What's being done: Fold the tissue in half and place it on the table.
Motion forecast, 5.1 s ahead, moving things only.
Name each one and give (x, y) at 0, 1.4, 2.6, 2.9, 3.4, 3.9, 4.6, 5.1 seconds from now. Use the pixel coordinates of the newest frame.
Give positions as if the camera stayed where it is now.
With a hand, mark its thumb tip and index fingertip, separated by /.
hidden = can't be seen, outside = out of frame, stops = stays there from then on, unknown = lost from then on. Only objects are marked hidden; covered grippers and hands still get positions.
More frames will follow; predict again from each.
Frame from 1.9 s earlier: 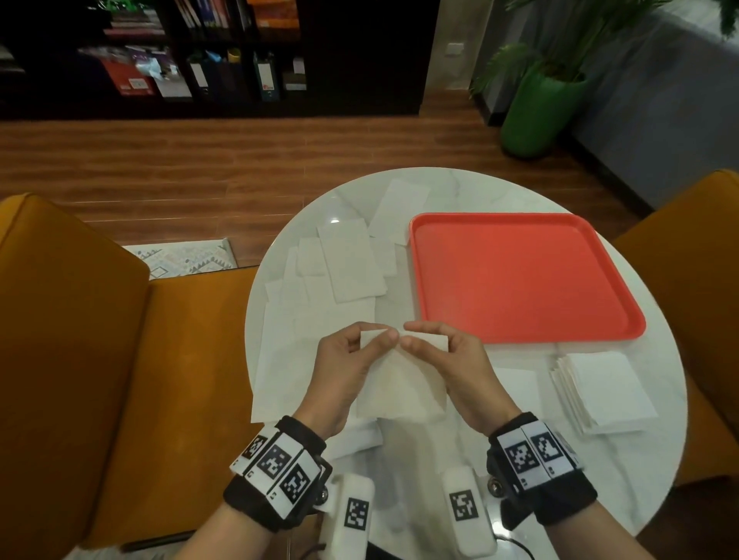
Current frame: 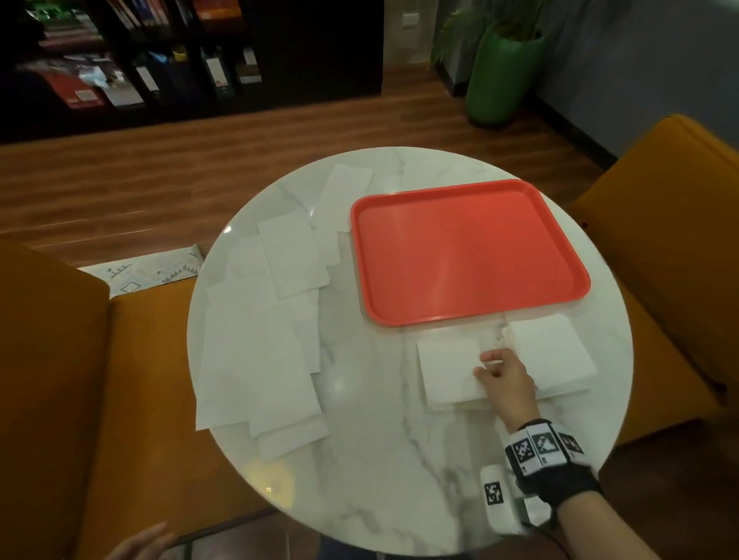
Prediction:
white paper tissue: (278, 369) hidden (300, 338) (313, 345) (317, 350) (329, 363) (397, 364) (449, 368)

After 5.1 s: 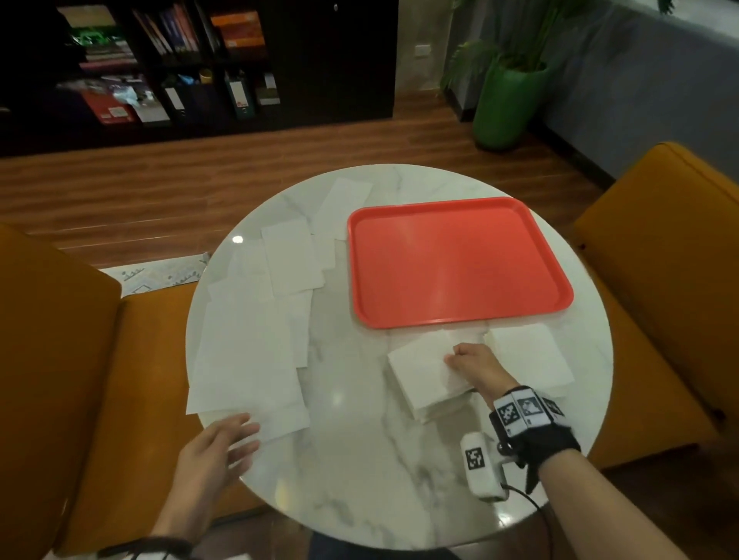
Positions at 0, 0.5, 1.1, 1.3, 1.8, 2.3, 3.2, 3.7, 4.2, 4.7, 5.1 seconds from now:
white paper tissue: (428, 368) (441, 366) (454, 364) stops
white paper tissue: (263, 356) (263, 356) (263, 356) (263, 356) (263, 356) (259, 354) (247, 350) (269, 347) (273, 343) (274, 343) (293, 354)

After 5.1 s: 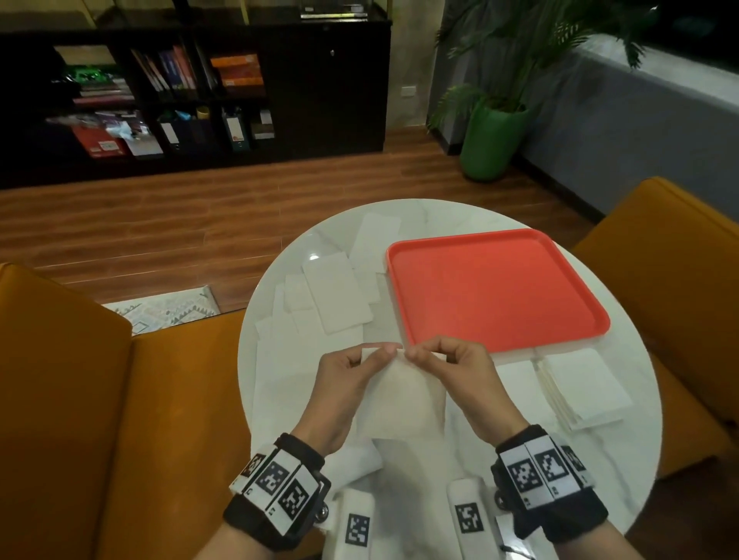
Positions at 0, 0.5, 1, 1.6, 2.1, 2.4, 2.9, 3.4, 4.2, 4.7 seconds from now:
white paper tissue: (402, 394) (490, 387) (501, 387) (514, 387) stops
white paper tissue: (337, 292) (337, 292) (337, 292) (337, 292) (337, 292) (334, 294) (325, 301) (373, 337) (389, 370) (404, 370)
left hand: (392, 347)/(404, 350) (414, 364)/(428, 368) unknown
right hand: (410, 349)/(408, 359) (514, 353)/(509, 360) unknown

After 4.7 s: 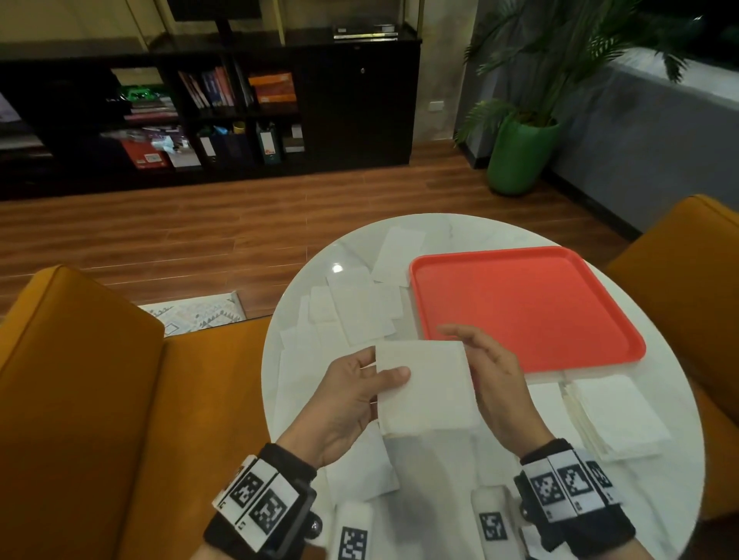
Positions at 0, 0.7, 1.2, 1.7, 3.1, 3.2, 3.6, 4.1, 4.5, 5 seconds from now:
white paper tissue: (425, 387) (424, 404) (497, 390) (556, 405) (539, 408) stops
white paper tissue: (356, 385) (356, 385) (356, 385) (356, 385) (356, 385) (356, 385) (356, 385) (345, 380) (330, 373) (367, 351)
left hand: (408, 372)/(410, 352) (411, 355)/(420, 353) (477, 416)/(487, 389) (530, 398)/(533, 384) unknown
right hand: (454, 344)/(435, 338) (431, 356)/(428, 360) (504, 345)/(499, 349) (583, 390)/(584, 367) unknown

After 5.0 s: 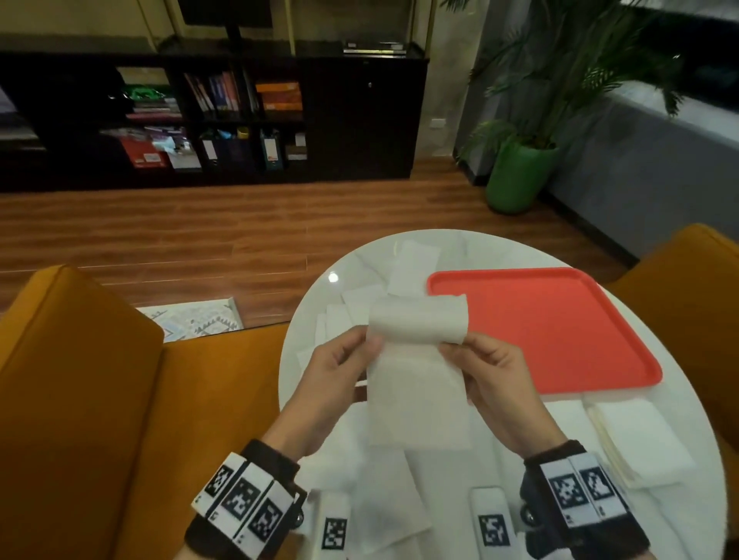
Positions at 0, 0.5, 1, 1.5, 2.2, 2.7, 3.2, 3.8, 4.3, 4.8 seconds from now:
white paper tissue: (418, 372) (440, 376) (435, 382) (440, 398) (492, 416) (575, 412) (571, 420) (565, 431) stops
white paper tissue: (378, 319) (378, 319) (378, 319) (378, 319) (378, 319) (378, 319) (378, 319) (378, 319) (378, 319) (393, 331)
left hand: (377, 333)/(394, 323) (420, 328)/(431, 330) (436, 368)/(421, 336) (424, 362)/(428, 355) (478, 372)/(477, 367) (463, 405)/(471, 392) unknown
right hand: (445, 348)/(431, 331) (469, 343)/(465, 348) (481, 332)/(457, 324) (453, 371)/(453, 341) (508, 363)/(493, 374) (609, 415)/(601, 414) unknown

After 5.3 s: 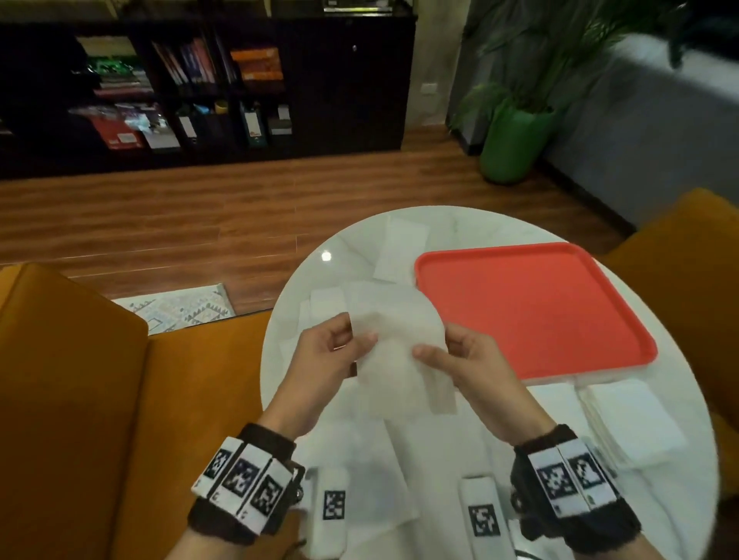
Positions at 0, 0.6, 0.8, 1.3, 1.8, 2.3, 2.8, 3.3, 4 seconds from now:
white paper tissue: (398, 349) (486, 358) (480, 365) (474, 361) (472, 383) (470, 380) (504, 370) (518, 393) (532, 418)
left hand: (372, 329)/(380, 315) (430, 306)/(458, 298) (443, 305)/(470, 313) (473, 352)/(464, 326) (465, 335)/(467, 333) (428, 317)/(456, 329) (398, 337)/(418, 341) unknown
right hand: (420, 343)/(410, 330) (512, 331)/(507, 329) (512, 329)/(506, 330) (517, 308)/(490, 303) (480, 337)/(473, 334) (504, 320)/(476, 333) (533, 375)/(517, 368) unknown

